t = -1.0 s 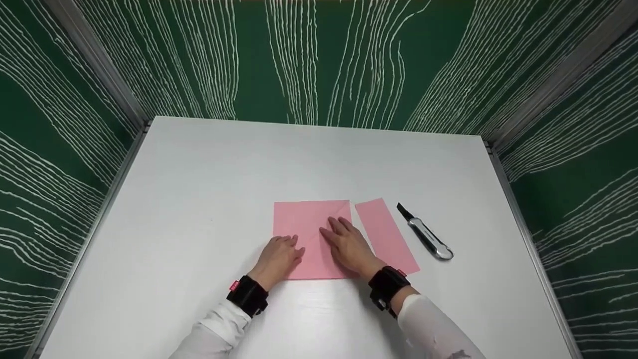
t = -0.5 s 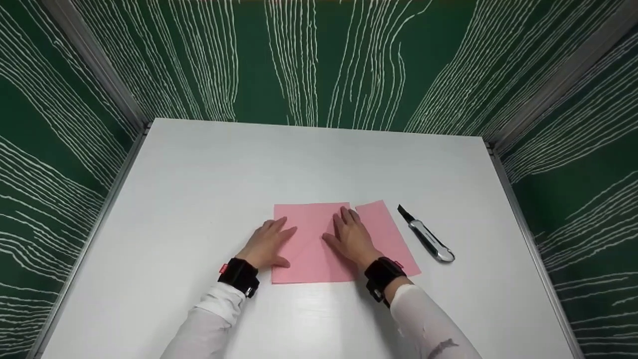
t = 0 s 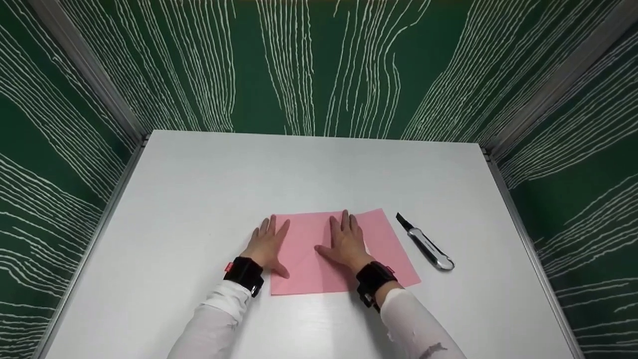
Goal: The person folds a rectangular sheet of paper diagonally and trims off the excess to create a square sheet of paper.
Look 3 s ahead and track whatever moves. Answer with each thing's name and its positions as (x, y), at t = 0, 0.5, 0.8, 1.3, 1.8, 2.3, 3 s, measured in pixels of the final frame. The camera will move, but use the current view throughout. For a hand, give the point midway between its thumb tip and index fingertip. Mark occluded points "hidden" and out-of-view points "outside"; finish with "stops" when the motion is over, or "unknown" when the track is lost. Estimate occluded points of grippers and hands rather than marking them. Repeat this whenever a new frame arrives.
left hand: (300, 247) (314, 264) (311, 266) (303, 256) (302, 245) (308, 252) (309, 256)

